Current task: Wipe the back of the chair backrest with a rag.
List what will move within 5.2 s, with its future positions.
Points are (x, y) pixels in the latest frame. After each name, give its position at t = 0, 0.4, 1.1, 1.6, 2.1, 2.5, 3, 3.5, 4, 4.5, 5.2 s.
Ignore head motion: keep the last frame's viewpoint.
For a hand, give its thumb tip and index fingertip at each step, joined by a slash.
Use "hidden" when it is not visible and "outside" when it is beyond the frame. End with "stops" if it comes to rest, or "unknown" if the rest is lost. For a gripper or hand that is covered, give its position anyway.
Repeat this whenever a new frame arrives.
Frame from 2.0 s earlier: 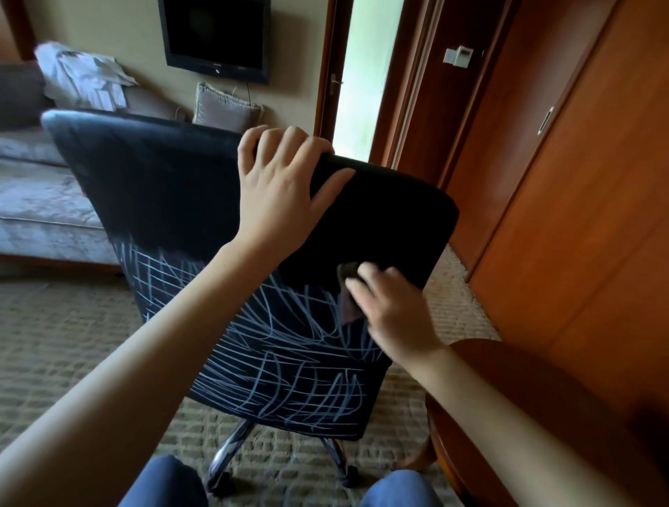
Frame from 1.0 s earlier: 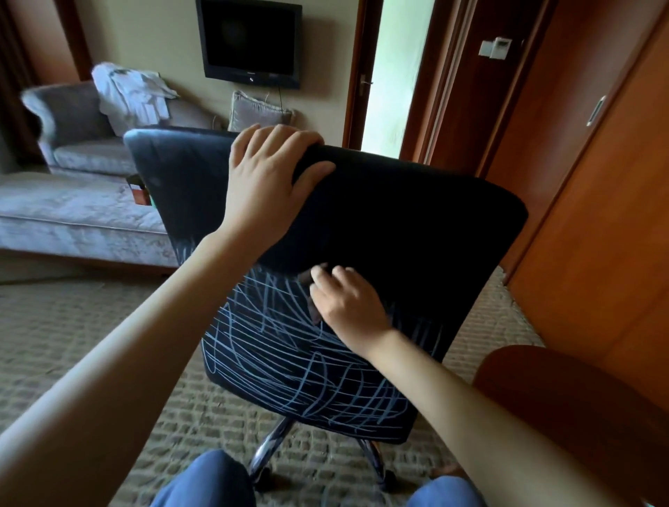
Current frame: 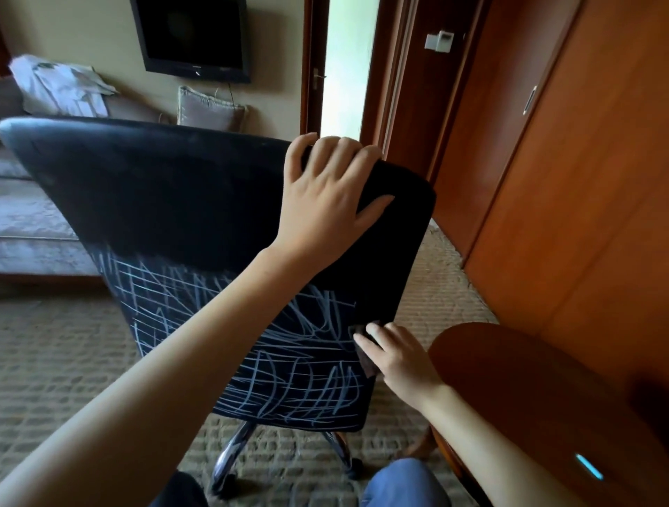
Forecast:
black office chair: (246, 246) (241, 247) (255, 268) (264, 282) (268, 279) (273, 278) (279, 272) (250, 258) (254, 253) (274, 253) (264, 267)
small dark brown rag: (365, 350) (352, 338) (321, 317) (317, 290) (325, 291) (303, 295) (299, 288) (276, 269) (278, 273) (278, 277) (263, 313)
left hand: (388, 183)/(369, 152) (384, 184)/(368, 150) (314, 175)/(279, 133) (335, 175)/(300, 139) (338, 173)/(304, 138) (339, 172)/(305, 138) (339, 174)/(307, 140) (245, 155)/(198, 119) (281, 157)/(236, 134) (312, 164)/(276, 134) (231, 165)/(188, 127)
right hand: (384, 345)/(362, 330) (376, 333)/(351, 312) (332, 306)/(318, 303) (347, 273)/(323, 259) (346, 302)/(333, 276) (315, 301)/(305, 281) (308, 293)/(301, 277) (289, 271)/(280, 263) (292, 274)/(279, 266) (294, 275)/(282, 270) (281, 302)/(270, 307)

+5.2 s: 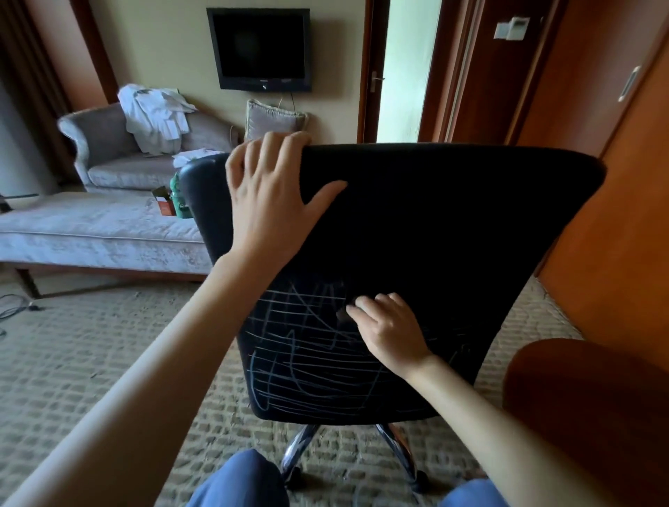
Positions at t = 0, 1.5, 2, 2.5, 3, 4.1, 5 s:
black office chair: (366, 272) (391, 264) (398, 275) (395, 277) (382, 276) (378, 271) (388, 273)
small dark brown rag: (348, 316) (337, 295) (327, 294) (299, 301) (268, 306) (306, 351) (368, 345)
left hand: (342, 174)/(301, 140) (322, 183)/(288, 165) (315, 195)/(285, 163) (310, 196)/(289, 158) (308, 194)/(289, 160) (272, 190)/(251, 161) (362, 181)/(361, 141)
right hand: (365, 306)/(355, 310) (349, 285)/(341, 279) (340, 283)/(334, 278) (312, 298)/(307, 297) (279, 298)/(272, 308) (327, 352)/(321, 356) (378, 351)/(371, 352)

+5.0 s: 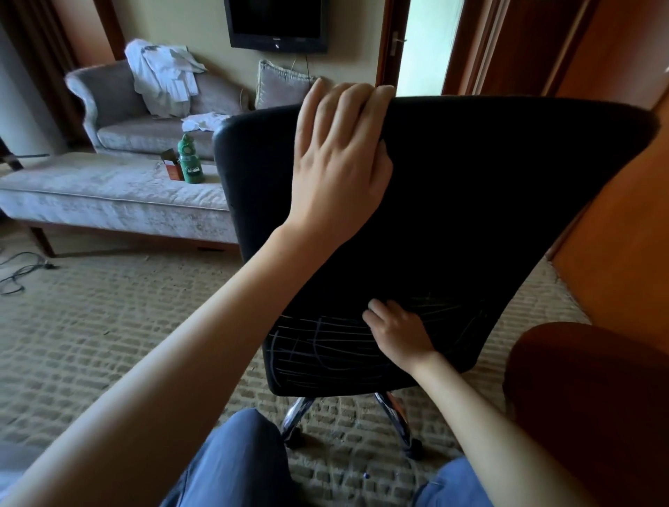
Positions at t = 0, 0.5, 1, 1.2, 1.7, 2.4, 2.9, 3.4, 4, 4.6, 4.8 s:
black office chair: (397, 240) (394, 239) (389, 231) (390, 233) (383, 239) (415, 250) (410, 244) (400, 248) (394, 250) (380, 238) (381, 239)
small dark brown rag: (371, 317) (390, 323) (403, 328) (399, 311) (454, 346) (515, 279) (466, 340) (441, 330) (418, 335) (394, 331) (358, 299)
left hand: (375, 137)/(376, 89) (340, 134)/(339, 86) (323, 132)/(319, 86) (316, 135)/(312, 90) (299, 131)/(293, 89) (519, 120)/(472, 109) (515, 119)/(463, 104) (509, 121)/(460, 105) (494, 131)/(464, 102) (362, 125)/(313, 68) (356, 123)/(304, 83)
right hand: (381, 324)/(374, 324) (402, 341)/(392, 332) (411, 340)/(405, 334) (410, 305)/(404, 298) (456, 344)/(454, 331) (532, 281)/(524, 261) (483, 350)/(469, 333) (458, 334)/(446, 323) (428, 339)/(421, 340) (406, 335)/(400, 339) (368, 299)/(363, 303)

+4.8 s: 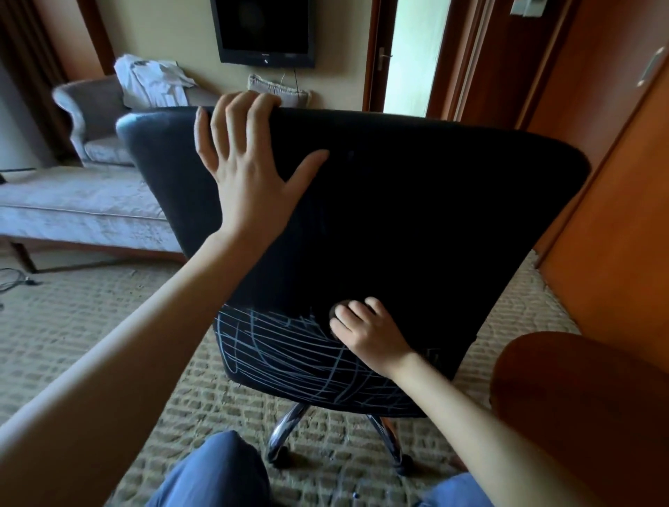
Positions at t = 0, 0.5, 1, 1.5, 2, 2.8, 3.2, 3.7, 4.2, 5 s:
black office chair: (350, 256) (340, 254) (336, 254) (356, 260) (345, 259) (336, 256) (343, 256) (334, 249) (341, 247) (362, 244)
small dark brown rag: (336, 315) (359, 333) (372, 343) (239, 302) (250, 326) (295, 344) (306, 312) (263, 366) (236, 375) (333, 378)
left hand: (320, 142)/(268, 103) (261, 147)/(208, 103) (273, 153)/(221, 109) (258, 174)/(209, 124) (252, 173)/(209, 135) (264, 176)/(220, 135) (270, 177)/(224, 137) (273, 176)/(226, 134) (268, 176)/(221, 139) (321, 176)/(318, 104)
right hand: (345, 314)/(341, 319) (367, 334)/(369, 342) (386, 346)/(379, 351) (261, 298)/(247, 289) (262, 321)/(255, 321) (306, 338)/(299, 340) (324, 306)/(312, 299) (277, 360)/(273, 366) (250, 379)/(248, 385) (348, 392)/(339, 381)

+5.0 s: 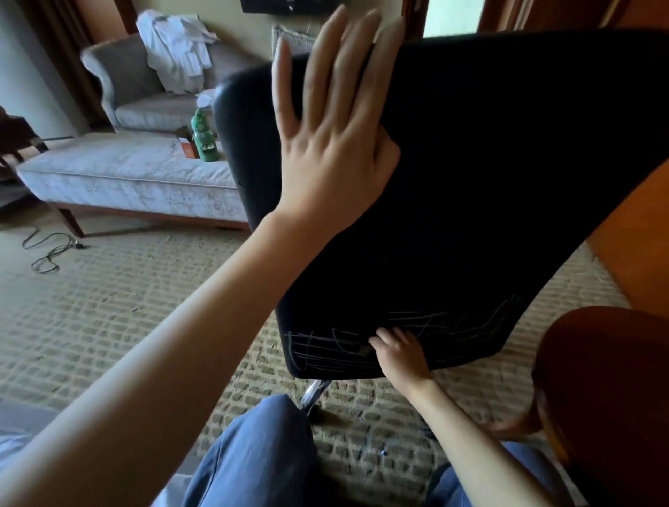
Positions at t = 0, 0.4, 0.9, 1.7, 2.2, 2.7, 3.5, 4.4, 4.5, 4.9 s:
black office chair: (423, 204) (416, 200) (413, 202) (409, 204) (417, 211) (417, 217) (413, 205) (416, 202) (415, 204) (421, 204)
small dark brown rag: (369, 346) (379, 332) (398, 317) (395, 330) (427, 338) (436, 342) (489, 318) (481, 355) (498, 337) (480, 362)
left hand: (377, 120)/(379, 23) (354, 122)/(347, 32) (332, 119)/(320, 30) (310, 120)/(290, 37) (482, 143)/(530, 46) (477, 103)/(500, 33) (599, 94)/(601, 40) (590, 91)/(581, 44) (589, 90)/(579, 44) (582, 111)/(601, 35)
right hand: (385, 360)/(376, 349) (393, 333)/(385, 327) (414, 317)/(407, 316) (409, 325)/(404, 332) (444, 338)/(437, 338) (449, 353)/(444, 342) (508, 311)/(500, 305) (487, 365)/(486, 353) (510, 332)/(509, 327) (485, 357)/(488, 351)

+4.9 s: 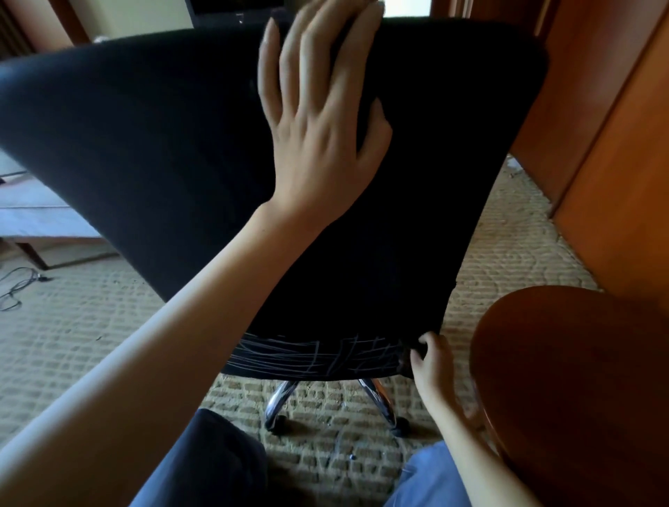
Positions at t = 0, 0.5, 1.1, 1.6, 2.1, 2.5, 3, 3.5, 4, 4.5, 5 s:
black office chair: (308, 204) (290, 205) (265, 188) (283, 192) (296, 194) (297, 204) (299, 198) (303, 198) (302, 200) (299, 208) (299, 213)
small dark brown rag: (411, 356) (199, 365) (177, 326) (201, 335) (254, 333) (198, 347) (195, 357) (259, 366) (272, 351) (212, 365) (182, 333)
left hand: (370, 95)/(361, 18) (210, 361)/(222, 359) (183, 337)/(179, 332) (211, 343)/(207, 330) (261, 342)/(258, 333) (207, 355)/(205, 344) (204, 365)/(202, 355) (261, 368)/(262, 359) (280, 358)/(275, 349) (223, 375)/(223, 364) (188, 347)/(187, 335)
right hand: (416, 350)/(417, 344) (210, 381)/(204, 367) (116, 215)/(131, 218) (208, 262)/(200, 271) (256, 274)/(247, 266) (253, 274)/(247, 270) (278, 289)/(256, 281) (324, 274)/(296, 273) (325, 271)/(295, 271) (301, 283)/(267, 278) (323, 272)/(277, 263)

